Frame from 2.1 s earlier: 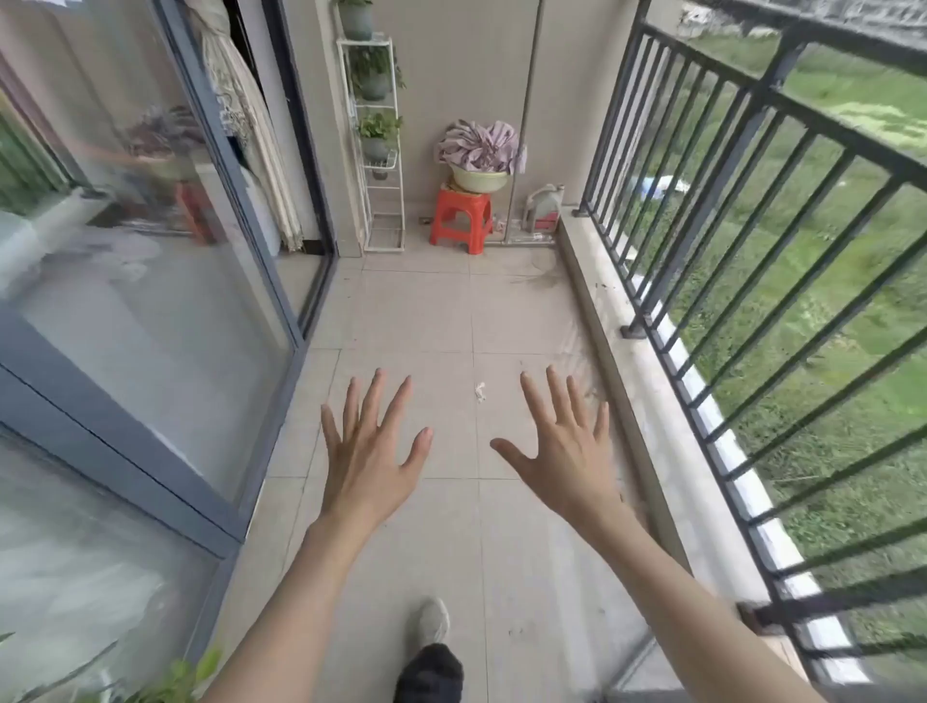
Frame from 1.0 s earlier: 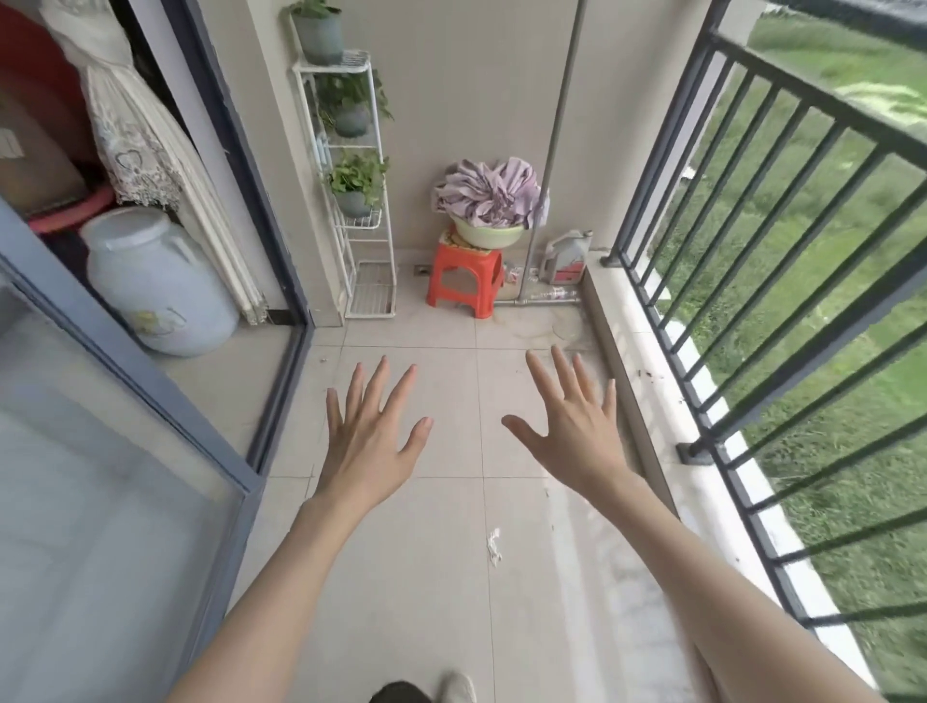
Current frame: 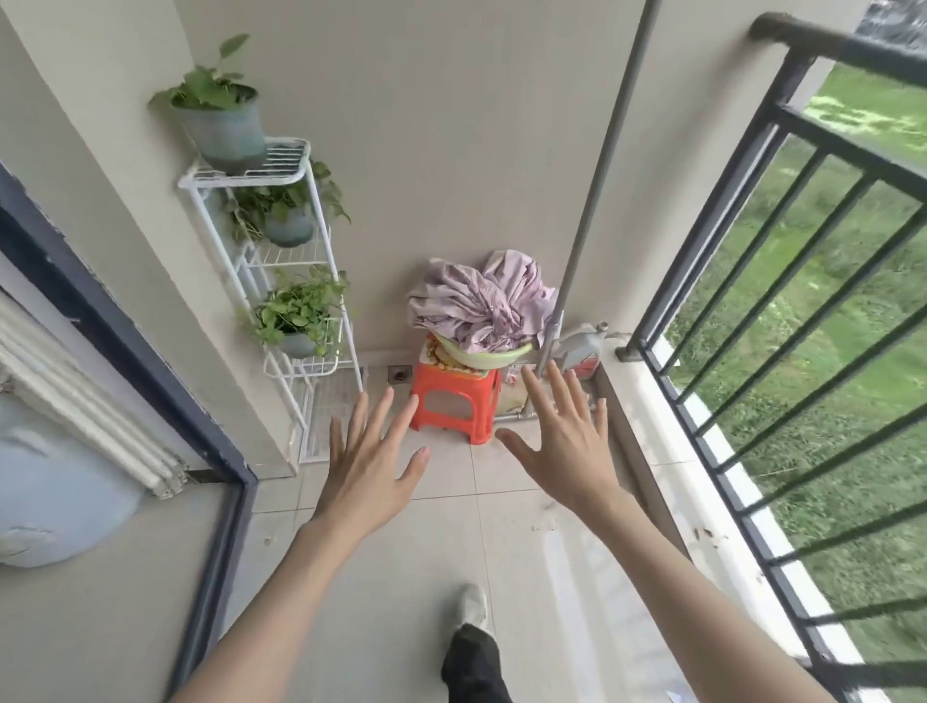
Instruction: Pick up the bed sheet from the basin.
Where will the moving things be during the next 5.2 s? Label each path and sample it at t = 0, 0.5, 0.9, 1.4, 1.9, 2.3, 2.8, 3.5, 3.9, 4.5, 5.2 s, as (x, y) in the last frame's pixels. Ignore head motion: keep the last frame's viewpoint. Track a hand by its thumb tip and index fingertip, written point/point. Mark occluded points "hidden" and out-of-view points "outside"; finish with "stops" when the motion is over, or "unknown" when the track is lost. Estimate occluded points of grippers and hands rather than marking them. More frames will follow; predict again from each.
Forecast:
pink floral bed sheet: (485, 303) (485, 303) (485, 303) (485, 303) (485, 300) (490, 282) (488, 281) (487, 275) (490, 272) (494, 263) (497, 276)
left hand: (426, 446)/(412, 390) (458, 276)/(449, 246) (471, 258)/(472, 234) (486, 283)/(502, 266) (467, 311)/(489, 297) (484, 257)/(483, 250) (486, 255)/(483, 249) (481, 226)/(481, 220) (488, 227)/(486, 230) (521, 254)/(522, 243) (495, 257)/(491, 271)
right hand: (499, 424)/(526, 360) (510, 271)/(529, 235) (510, 256)/(526, 233) (517, 283)/(525, 297) (508, 311)/(512, 309) (526, 246)/(517, 248) (503, 255)/(497, 270) (525, 274)/(526, 267) (519, 250)/(499, 260) (524, 241)/(514, 246) (536, 230)/(530, 243)

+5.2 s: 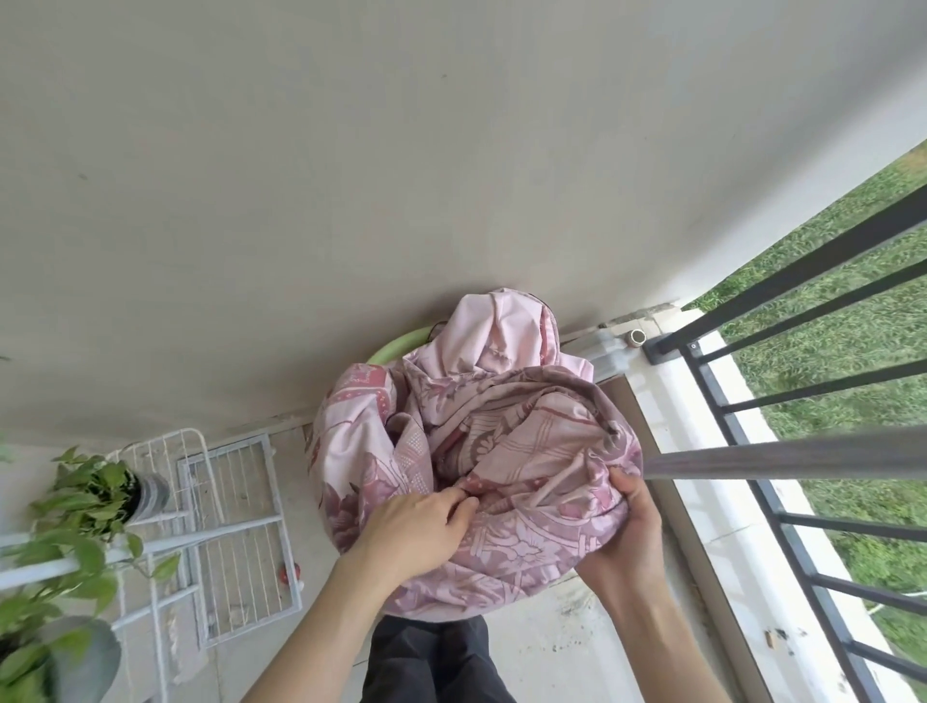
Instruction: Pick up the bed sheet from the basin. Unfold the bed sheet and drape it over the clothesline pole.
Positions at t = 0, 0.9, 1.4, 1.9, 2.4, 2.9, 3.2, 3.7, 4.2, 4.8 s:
pink floral bed sheet: (478, 457) (458, 418) (576, 188) hidden hidden hidden hidden hidden hidden hidden
left hand: (478, 492)/(468, 491) (549, 494)/(495, 413) unknown
right hand: (607, 481)/(570, 445) (565, 376)/(523, 375) unknown

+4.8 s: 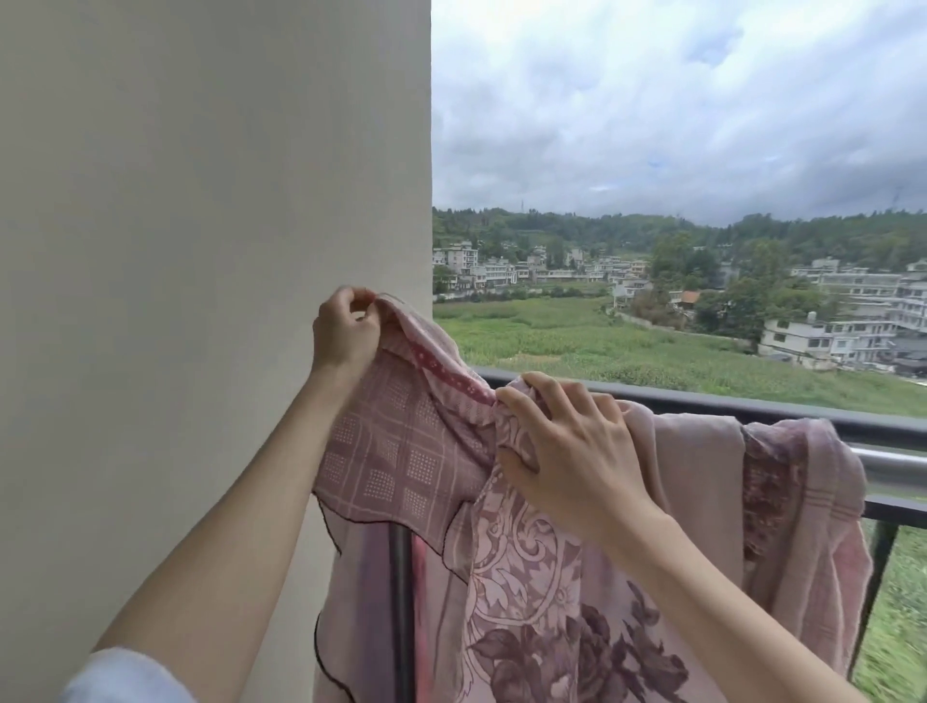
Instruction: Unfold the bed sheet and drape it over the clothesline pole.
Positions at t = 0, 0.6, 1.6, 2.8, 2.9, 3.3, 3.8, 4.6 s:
pink floral bed sheet: (565, 573) (566, 558) (582, 522) (639, 520) (662, 532) (699, 550) (751, 552) (744, 591)
left hand: (379, 305)/(384, 305) (415, 397)/(429, 375) (437, 398)/(447, 381) (693, 408)/(686, 383) (730, 413)/(708, 384) (744, 420)/(706, 385) (736, 407)/(700, 381) (797, 415)/(800, 435)
right hand: (505, 452)/(508, 402) (514, 434)/(510, 386) (541, 413)/(546, 379) (720, 426)/(711, 397) (758, 449)/(736, 413) (781, 459)/(765, 453) outside (849, 476)/(807, 467)

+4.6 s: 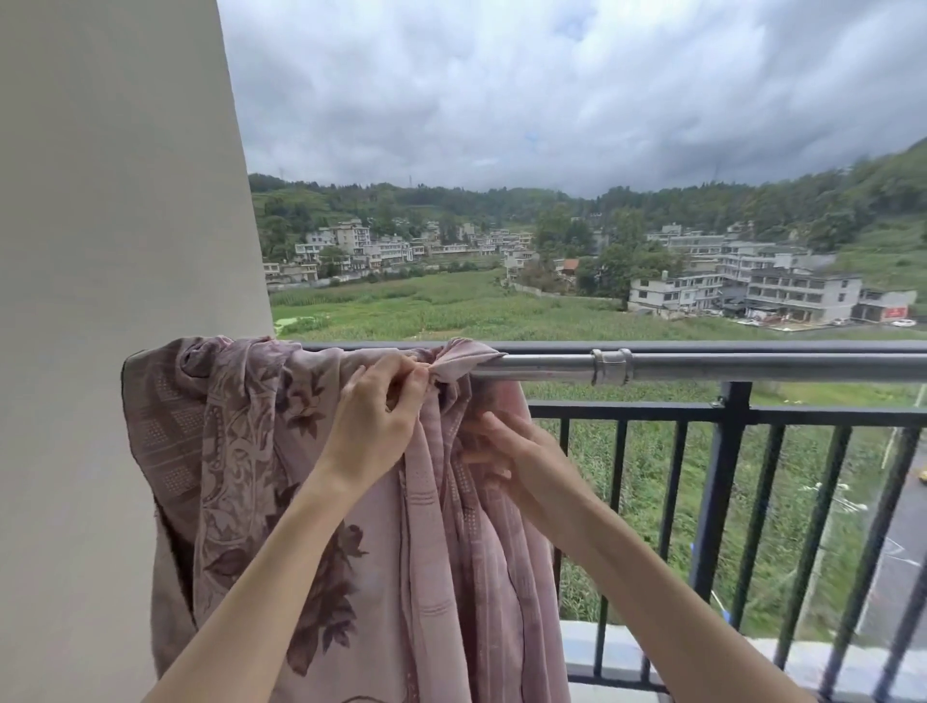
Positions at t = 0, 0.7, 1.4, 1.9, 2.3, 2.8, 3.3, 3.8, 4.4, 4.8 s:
pink floral bed sheet: (369, 544) (361, 534) (591, 516) (858, 522) (869, 526) outside outside outside outside outside
left hand: (424, 367)/(425, 386) (384, 340)/(393, 357) (707, 336)/(706, 298) outside (905, 311)/outside outside outside outside outside outside
right hand: (478, 416)/(461, 413) (516, 351)/(502, 361) (770, 299)/(785, 317) outside outside (890, 321)/(857, 323) outside outside outside outside

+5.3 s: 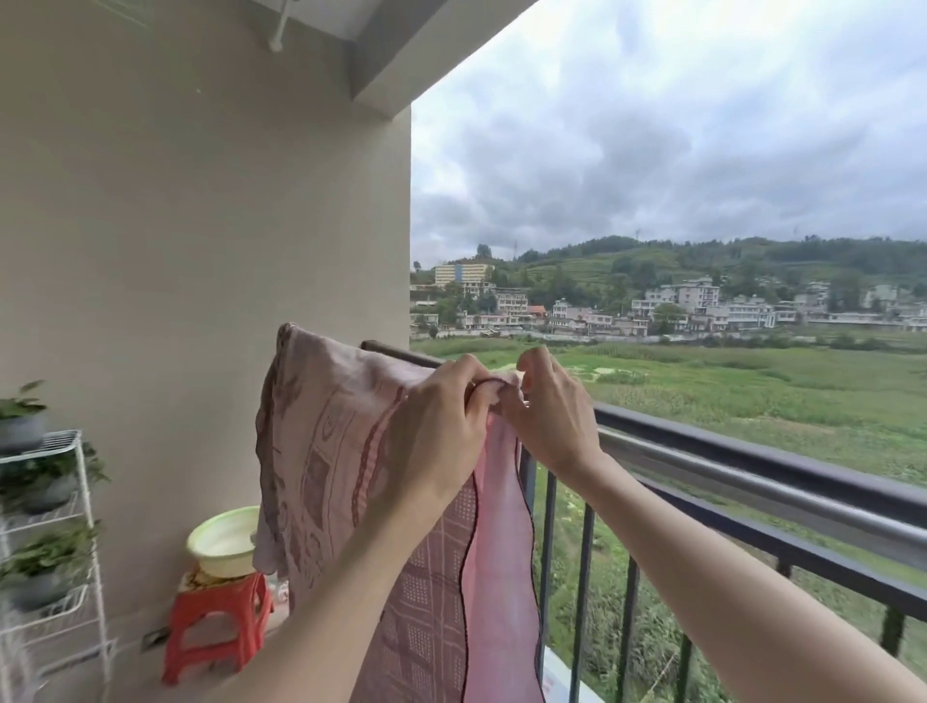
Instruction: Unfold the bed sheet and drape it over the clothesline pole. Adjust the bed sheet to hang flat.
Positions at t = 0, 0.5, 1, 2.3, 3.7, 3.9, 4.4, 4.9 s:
pink floral bed sheet: (362, 500) (413, 511) (670, 696) hidden (475, 541) stops
left hand: (499, 375)/(496, 387) (598, 390)/(596, 392) outside unknown
right hand: (508, 376)/(520, 366) (679, 363)/(656, 372) outside unknown

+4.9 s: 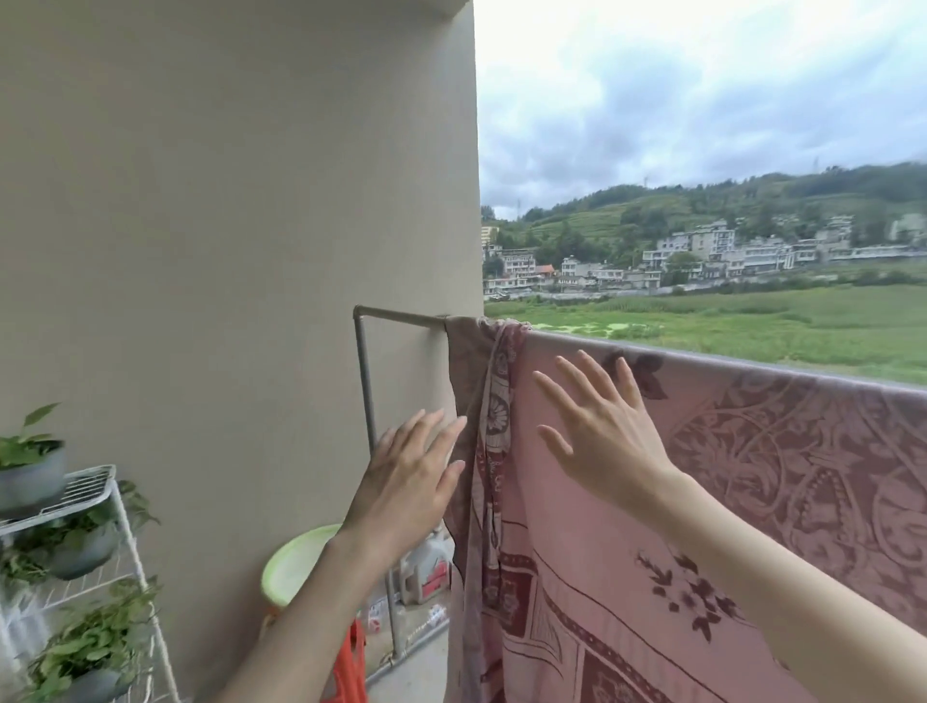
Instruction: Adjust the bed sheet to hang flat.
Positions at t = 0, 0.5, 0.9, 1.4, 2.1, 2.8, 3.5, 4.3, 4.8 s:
pink floral bed sheet: (666, 551) (674, 524) (688, 536) (754, 568) (810, 553) (855, 569) (804, 557) (765, 563) (742, 555)
left hand: (457, 459)/(460, 423) (468, 388)/(475, 359) (505, 349)/(507, 331) (523, 346)/(525, 342) (587, 345)/(597, 332) (618, 340)/(616, 347) (662, 373)/(670, 359) (585, 381)/(590, 375) (563, 384)/(568, 390)
right hand: (533, 420)/(532, 359) (516, 353)/(521, 325) (549, 346)/(566, 357) (596, 359)/(616, 364) (664, 369)/(668, 354) (730, 387)/(749, 383) (695, 385)/(715, 369) (627, 387)/(644, 382) (597, 394)/(623, 378)

